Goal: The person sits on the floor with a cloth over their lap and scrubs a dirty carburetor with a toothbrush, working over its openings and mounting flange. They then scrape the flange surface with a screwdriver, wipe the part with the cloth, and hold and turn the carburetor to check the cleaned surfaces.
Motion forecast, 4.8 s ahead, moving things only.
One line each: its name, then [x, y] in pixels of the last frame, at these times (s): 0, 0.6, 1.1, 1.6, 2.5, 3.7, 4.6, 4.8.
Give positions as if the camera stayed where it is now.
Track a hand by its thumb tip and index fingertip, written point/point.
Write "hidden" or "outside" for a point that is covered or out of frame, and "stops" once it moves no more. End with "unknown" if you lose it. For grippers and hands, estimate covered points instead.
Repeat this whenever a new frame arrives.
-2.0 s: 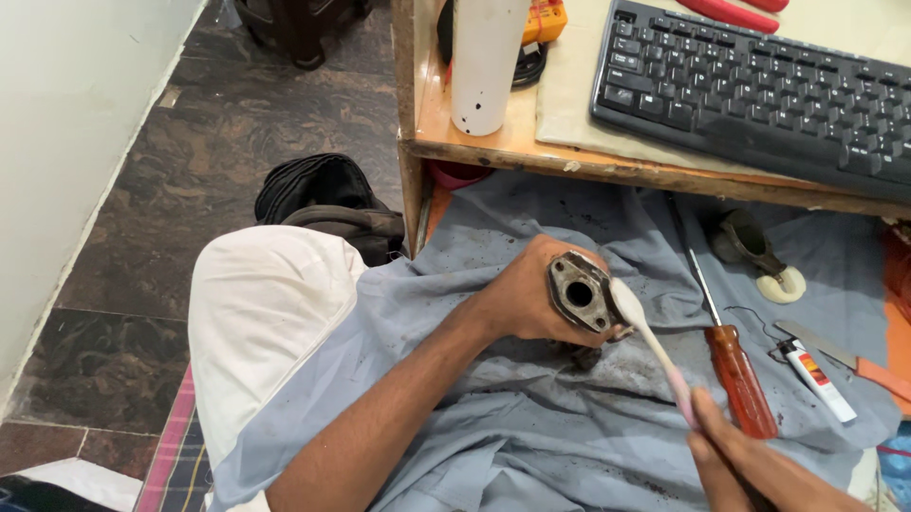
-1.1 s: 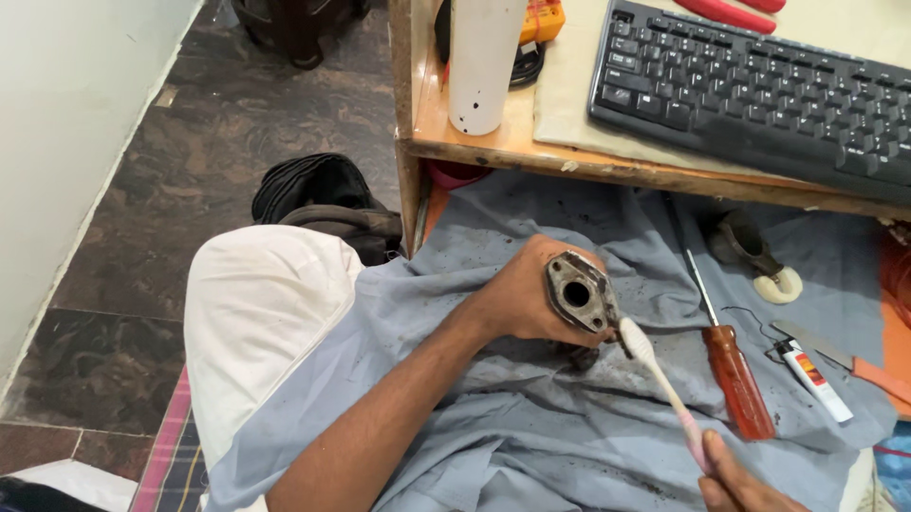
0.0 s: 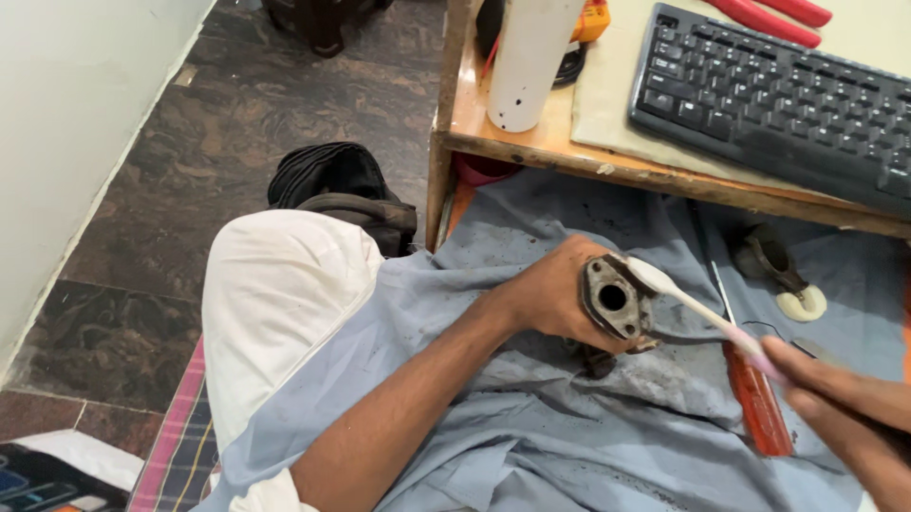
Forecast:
metal carburetor: [613, 304] [611, 304] [731, 325] [723, 299] [742, 298] [721, 301] [714, 309] [718, 308]
white and pink toothbrush: [719, 323] [718, 321] [842, 336] [821, 322] [843, 346] [822, 365] [787, 361] [804, 403]
left hand: [636, 349]/[636, 311] [629, 348]/[641, 309] [736, 379]/[757, 337] [776, 353]/[720, 263] [759, 333]/[745, 285] [746, 337]/[736, 287] [750, 347]/[731, 294] [750, 346]/[735, 295]
right hand: [785, 390]/[765, 343] [791, 393]/[767, 344] outside/[907, 363] [869, 388]/[864, 340] [896, 432]/[893, 379] [877, 461]/[889, 413] [831, 448]/[843, 400] [834, 476]/[835, 428]

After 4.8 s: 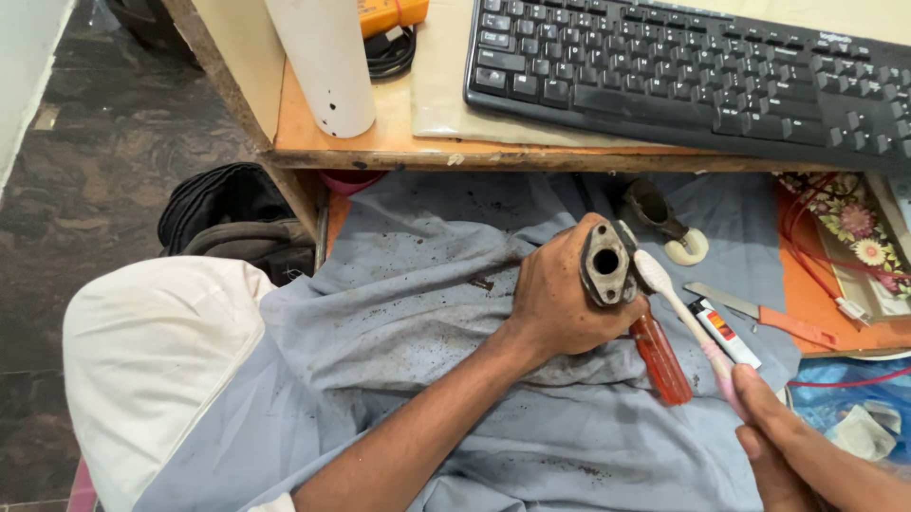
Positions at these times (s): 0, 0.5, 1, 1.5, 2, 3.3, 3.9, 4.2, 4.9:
metal carburetor: [608, 267] [625, 272] [619, 259] [622, 256] [618, 253] [619, 255] [618, 252] [613, 254] [587, 259]
white and pink toothbrush: [703, 338] [686, 275] [716, 299] [696, 271] [680, 263] [700, 281] [695, 347] [695, 342] [725, 277]
left hand: [642, 299]/[620, 252] [648, 301]/[624, 251] [646, 289]/[622, 244] [645, 286]/[623, 243] [645, 286]/[621, 241] [642, 286]/[622, 242] [640, 286]/[623, 246] [639, 288]/[620, 246] [620, 282]/[600, 253]
right hand: [737, 401]/[731, 356] [715, 314]/[715, 268] [753, 367]/[745, 312] [732, 339]/[732, 296] [738, 350]/[736, 305] [730, 361]/[728, 313] [715, 430]/[722, 390] [707, 424]/[723, 383] [733, 322]/[750, 284]

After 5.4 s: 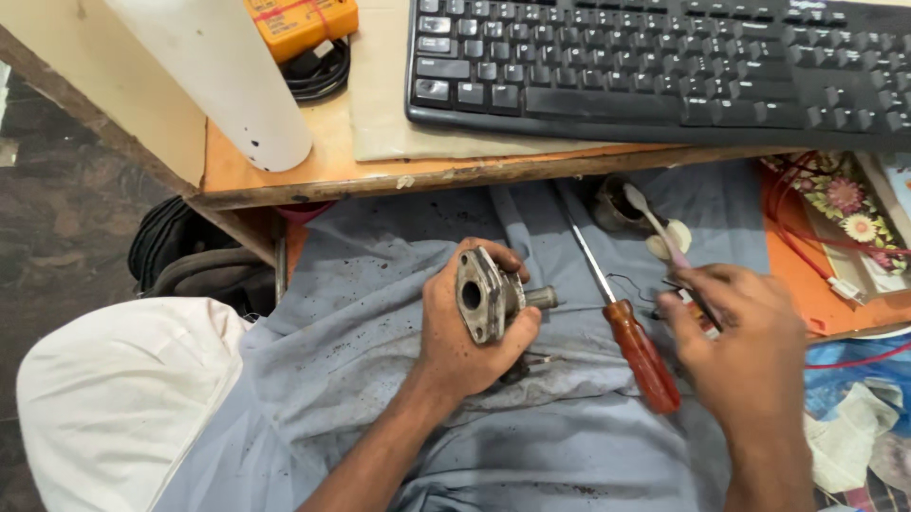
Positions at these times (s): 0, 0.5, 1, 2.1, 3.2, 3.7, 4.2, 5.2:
metal carburetor: [494, 299] [515, 315] [541, 323] [538, 323] [545, 319] stops
white and pink toothbrush: [675, 253] [643, 239] [641, 254] stops
thin dark wire: [626, 282] [626, 282] [626, 282] [634, 305] hidden [500, 268] [517, 294] [525, 286]
left hand: [532, 311]/[513, 269] [543, 327]/[525, 285] [574, 347]/[541, 290] [567, 348]/[538, 295] [574, 346]/[543, 295] stops
right hand: [663, 300]/[679, 272] [674, 293]/[686, 280] [673, 332]/[677, 317] [652, 303]/[650, 295] [630, 273]/[606, 222] [594, 301]/[564, 267] [622, 318]/[584, 294] [619, 311]/[581, 276]

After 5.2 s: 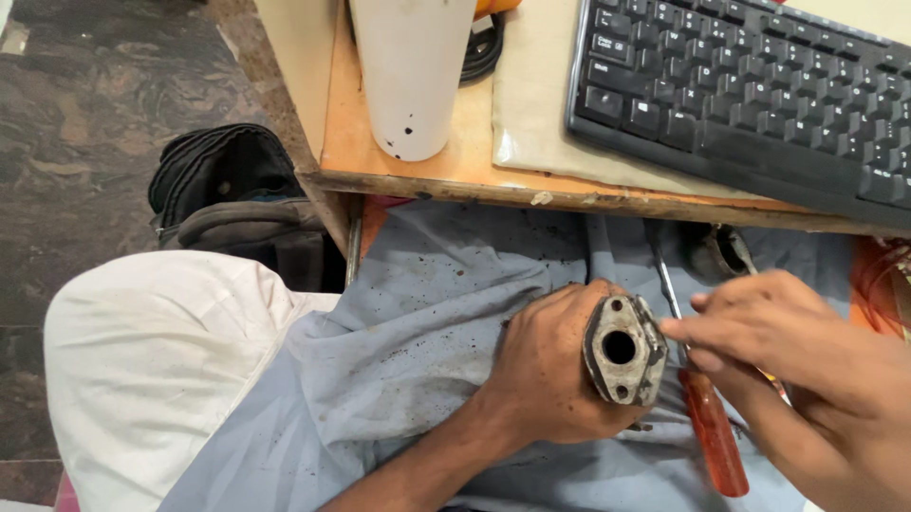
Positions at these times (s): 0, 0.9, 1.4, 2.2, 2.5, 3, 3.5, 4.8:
thin dark wire: [663, 336] [655, 317] [664, 379] [648, 401] [647, 390] [647, 396] [649, 399] [674, 370]
right hand: [703, 360]/[672, 316] [691, 339]/[675, 303] [697, 418]/[692, 381] [659, 433]/[625, 395] [666, 431]/[665, 401] [659, 420]/[660, 407] [647, 427]/[655, 400] [684, 403]/[693, 366]

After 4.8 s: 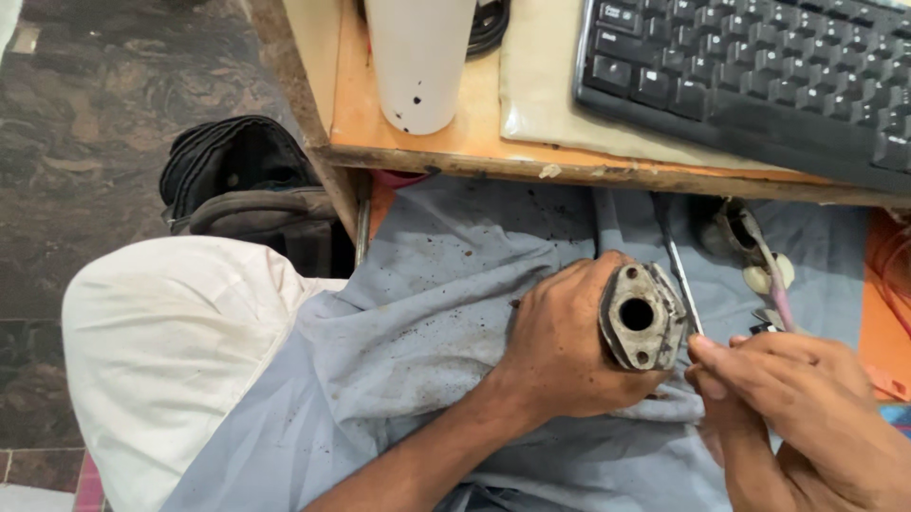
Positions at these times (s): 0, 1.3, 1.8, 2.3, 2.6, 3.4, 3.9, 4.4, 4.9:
thin dark wire: [685, 348] [680, 343] [668, 335] [674, 369] [673, 359] [656, 368] [679, 373] hidden hidden
left hand: [666, 358]/[634, 289] [661, 358]/[630, 299] [656, 356]/[635, 289] [659, 361]/[631, 299] [662, 362]/[632, 297] [660, 360]/[631, 289] [665, 358]/[636, 291] [652, 356]/[628, 287] [677, 329]/[656, 281]
right hand: [694, 382]/[704, 343] [702, 363]/[695, 333] [700, 366]/[680, 326] [702, 396]/[682, 354] [697, 395]/[691, 360] [684, 389]/[683, 356] [692, 405]/[688, 375] [723, 371]/[728, 347] [742, 348]/[734, 326]

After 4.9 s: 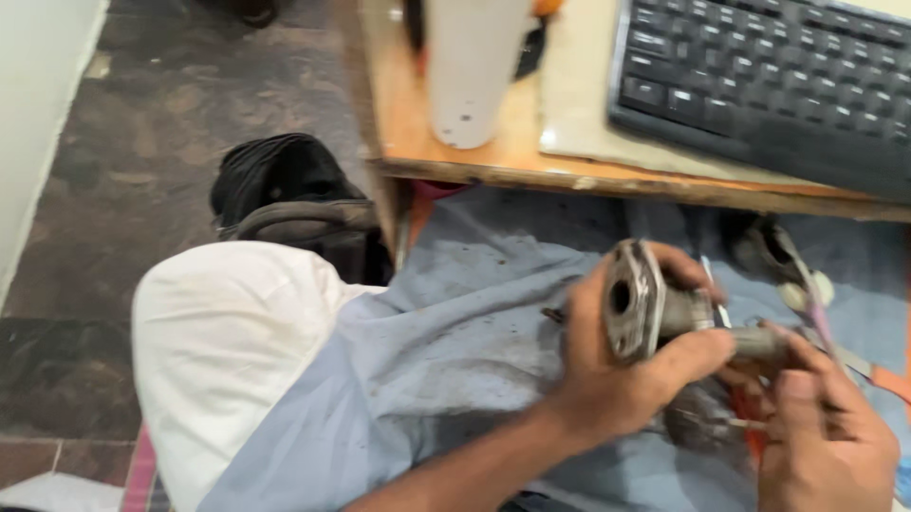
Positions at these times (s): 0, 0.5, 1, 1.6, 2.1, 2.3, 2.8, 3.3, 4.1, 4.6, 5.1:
metal carburetor: [676, 327] [788, 329] [735, 307] [807, 299] [790, 300] [689, 311] [701, 322] [720, 316] [784, 323] [770, 328] [712, 330]
blue-grey cloth: [548, 373] [548, 373] [548, 373] [544, 355] [533, 361] [524, 365] stops
left hand: [710, 342]/[688, 295] [772, 313]/[792, 287] [745, 333]/[792, 328] [577, 315]/[556, 242] [552, 359]/[502, 224] [553, 361]/[505, 219] [544, 361]/[497, 220] [543, 364]/[497, 224] [556, 343]/[548, 252] stops
right hand: [778, 368]/[770, 345] [745, 315]/[739, 294] [748, 298]/[744, 272] [786, 310]/[788, 271] [797, 320]/[808, 273] [702, 325]/[715, 295] [713, 333]/[726, 295] [733, 356]/[741, 323] [775, 321]/[768, 289] [769, 343]/[778, 304] [731, 342]/[743, 304]

